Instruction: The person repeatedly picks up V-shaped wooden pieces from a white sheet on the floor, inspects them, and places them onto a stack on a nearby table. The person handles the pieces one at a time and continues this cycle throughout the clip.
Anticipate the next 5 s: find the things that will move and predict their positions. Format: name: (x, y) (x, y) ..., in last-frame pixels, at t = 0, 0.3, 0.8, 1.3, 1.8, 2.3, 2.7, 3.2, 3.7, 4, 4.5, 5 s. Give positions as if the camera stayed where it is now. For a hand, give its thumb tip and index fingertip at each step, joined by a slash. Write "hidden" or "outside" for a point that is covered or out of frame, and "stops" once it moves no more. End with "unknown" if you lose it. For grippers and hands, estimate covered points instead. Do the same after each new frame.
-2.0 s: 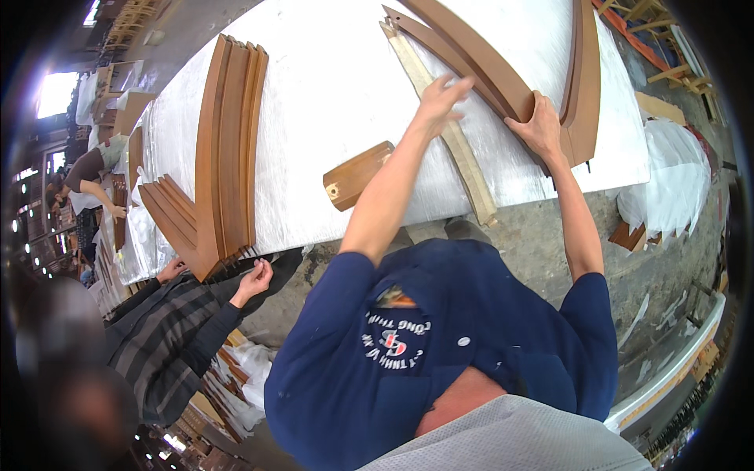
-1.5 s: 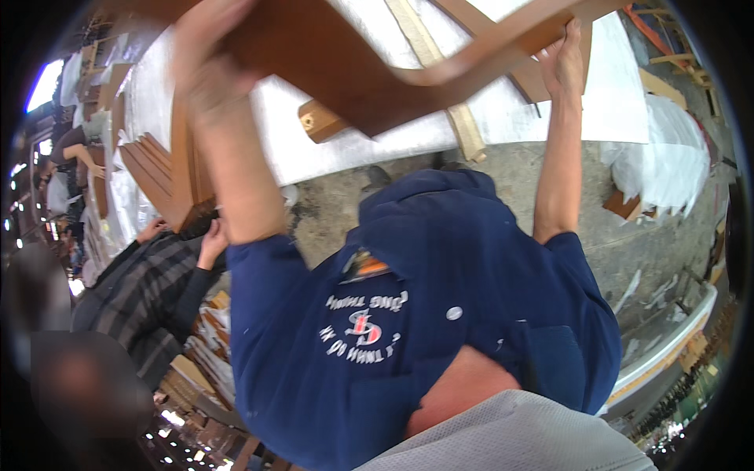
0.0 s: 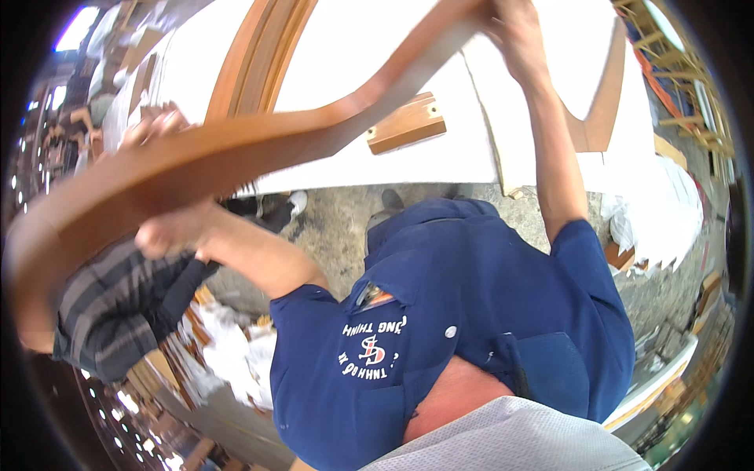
V-shaped brown wooden piece: (312, 132) (260, 167) (257, 158) (241, 170) (237, 179) (230, 170) (243, 183) (250, 127) (267, 54) (274, 154) (197, 185) (195, 164)
pale curved wooden template strip: (489, 106) (489, 106) (472, 32) (264, 54) (251, 64) (217, 74) (241, 147) (434, 66) (461, 83) (453, 70) stops
left hand: (141, 223)/(126, 129) (155, 143)/(125, 95) (236, 79)/(236, 74) (235, 68)/(240, 55) (219, 74)/(234, 55) (230, 75)/(237, 45) (243, 77)/(247, 50) (279, 106)/(260, 84) (294, 125)/(273, 100) (223, 132)/(220, 111) (156, 160)/(165, 162) (149, 156)/(145, 160)
right hand: outside (460, 73)/(485, 49) (477, 45)/(469, 38) (272, 55)/outside (263, 54)/(272, 7) (235, 66)/(249, 19) (224, 55)/(251, 18) (482, 24)/(461, 18) (461, 56)/(469, 54) (346, 43)/(368, 38) (237, 54)/(253, 60) (320, 35)/(342, 39)

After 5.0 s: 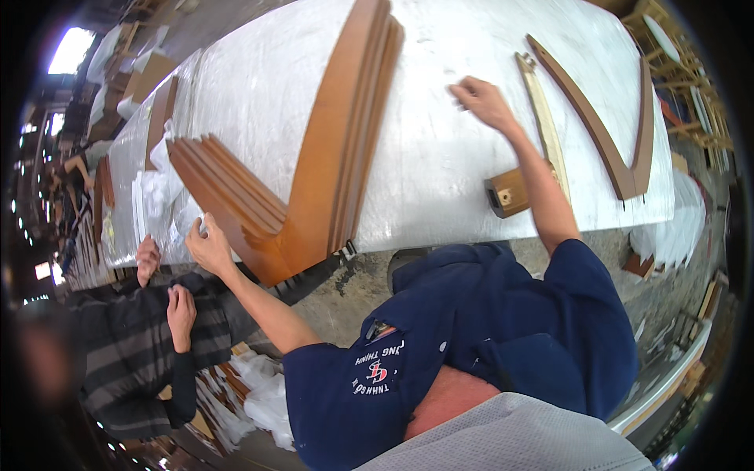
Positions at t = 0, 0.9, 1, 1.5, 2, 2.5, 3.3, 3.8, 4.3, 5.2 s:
V-shaped brown wooden piece: (630, 180) (604, 203) (615, 210) (579, 200) (571, 207) (562, 203) (523, 200) (476, 249) (432, 210) (450, 211)
pale curved wooden template strip: (545, 124) (545, 124) (545, 124) (545, 124) (545, 124) (545, 124) (545, 124) (539, 154) (606, 117) (523, 110)
left hand: (210, 216)/(201, 220) (662, 161)/(659, 153) (669, 173)/(665, 160) (578, 183)/(485, 133) (534, 247)/(450, 204) (536, 236)/(439, 205) (551, 344)/(563, 224) (478, 162)/(462, 138) (424, 99)/(415, 90) (493, 98)/(462, 75)
right hand: (451, 90)/(463, 96) (631, 180)/(633, 170) (638, 174)/(634, 170) (696, 151)/(681, 125) (693, 145)/(674, 112) (672, 151)/(655, 118) (632, 127)/(609, 97) (528, 142)/(546, 124) (615, 121)/(586, 115) (533, 94)/(548, 45)

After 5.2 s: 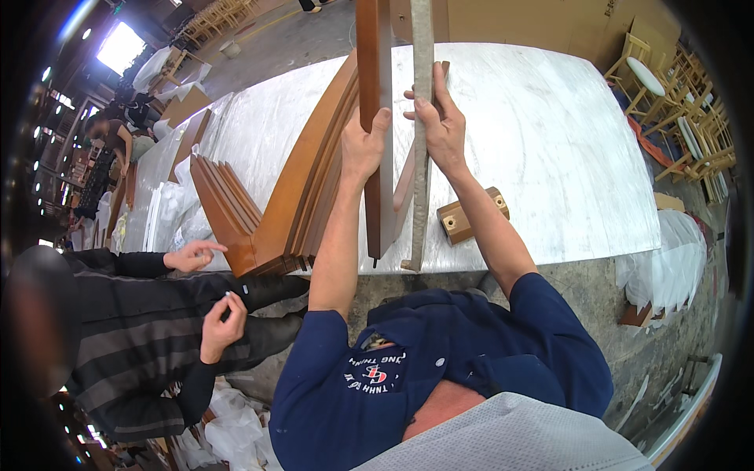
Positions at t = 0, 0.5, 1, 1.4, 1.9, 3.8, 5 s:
V-shaped brown wooden piece: (381, 212) (377, 206) (351, 205) (388, 207) (387, 202) (261, 259) hidden
pale curved wooden template strip: (422, 118) (393, 105) (348, 89) (334, 79) (473, 113) (493, 153) hidden
left hand: (387, 107)/(380, 103) (385, 121)/(385, 103) (343, 127)/(350, 122) (341, 120)/(337, 119) (377, 134)/(366, 123) (187, 213)/(184, 207) (570, 302)/(568, 296)
right hand: (418, 100)/(434, 66) (389, 103)/(413, 70) (352, 105)/(366, 79) (335, 118)/(368, 80) (473, 106)/(460, 101) (337, 144)/(336, 141) (552, 379)/(544, 381)

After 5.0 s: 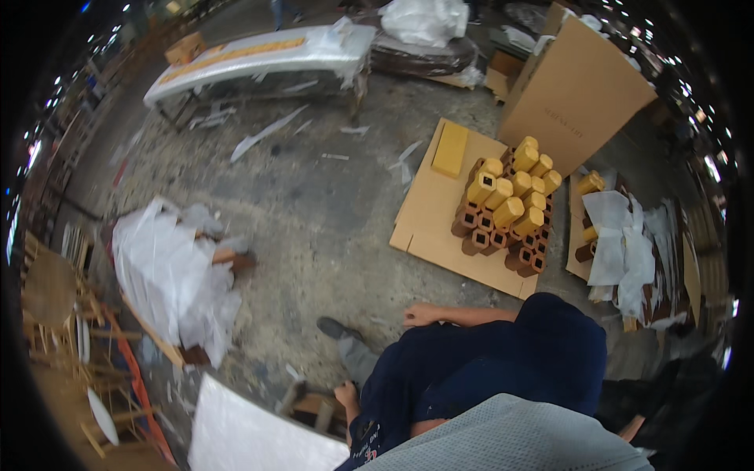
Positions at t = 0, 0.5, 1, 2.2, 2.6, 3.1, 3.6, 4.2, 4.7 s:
white foam wrapping sheet: (171, 277) (171, 277) (171, 277) (171, 277) (169, 258) (166, 244) (211, 234) (224, 251) (224, 337)
left hand: (346, 378)/(344, 381) (246, 310)/(249, 311) (218, 221)/(222, 223) (187, 252)/(192, 271) (183, 248)/(185, 253) (164, 228)/(169, 233) (219, 225)/(224, 230) (223, 263)/(227, 270) (219, 309)/(223, 318)
right hand: (404, 319)/(408, 316) (349, 226)/(354, 231) (260, 145)/(268, 145) (146, 218)/(140, 214) (146, 236)/(144, 233) (166, 219)/(169, 223) (169, 242)/(165, 252) (187, 236)/(190, 240) (207, 212)/(208, 214)

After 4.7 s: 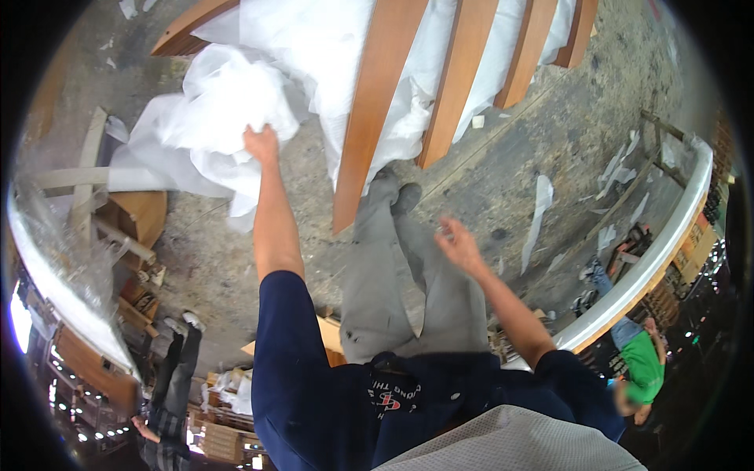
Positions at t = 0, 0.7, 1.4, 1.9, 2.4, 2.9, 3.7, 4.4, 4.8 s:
white foam wrapping sheet: (218, 124) (252, 114) stops
V-shaped brown wooden piece: (463, 65) outside outside (408, 8) outside stops
V-shaped brown wooden piece: (581, 33) (581, 33) (581, 33) (581, 33) (581, 33) outside outside outside outside
left hand: (268, 124)/(252, 125) (364, 144)/(338, 126) (464, 125)/(427, 102) (370, 207)/(340, 182) (388, 173)/(368, 148) (570, 88)/(561, 61) (583, 72)/(564, 45) (561, 107)/(537, 77) (466, 144)/(436, 123)
right hand: (438, 235)/(444, 217) (444, 66)/(483, 67) (467, 24)/(466, 28) (404, 62)/(394, 60) (511, 55)/(524, 61) (566, 35)/(580, 46) (602, 9)/outside (573, 10)/(558, 10) (543, 45)/(539, 34)

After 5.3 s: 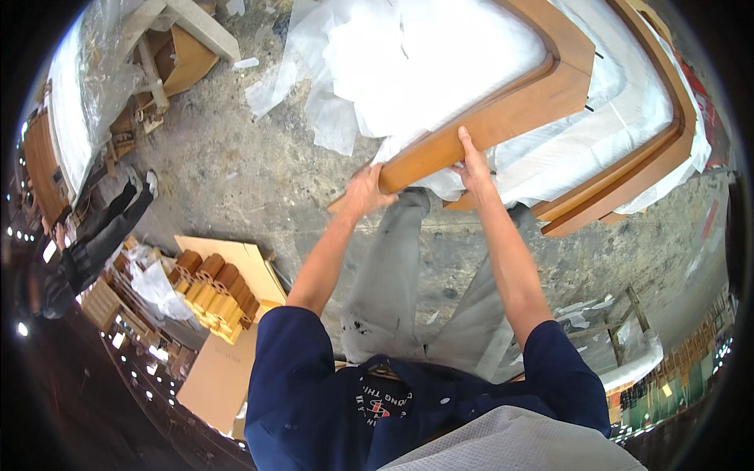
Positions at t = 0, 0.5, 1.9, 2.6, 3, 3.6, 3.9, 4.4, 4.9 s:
V-shaped brown wooden piece: (542, 94) (545, 97) (187, 349) (58, 246) hidden hidden (81, 102) (113, 117) (96, 137)
V-shaped brown wooden piece: (530, 78) (529, 81) (284, 308) (147, 247) (126, 178) (108, 115) (106, 101) hidden hidden
left hand: (394, 198)/(380, 165) (454, 155)/(440, 130) (192, 383)/(214, 357) unknown
right hand: (462, 130)/(459, 136) (465, 144)/(462, 145) outside/(128, 460) (107, 439)/(84, 370) unknown

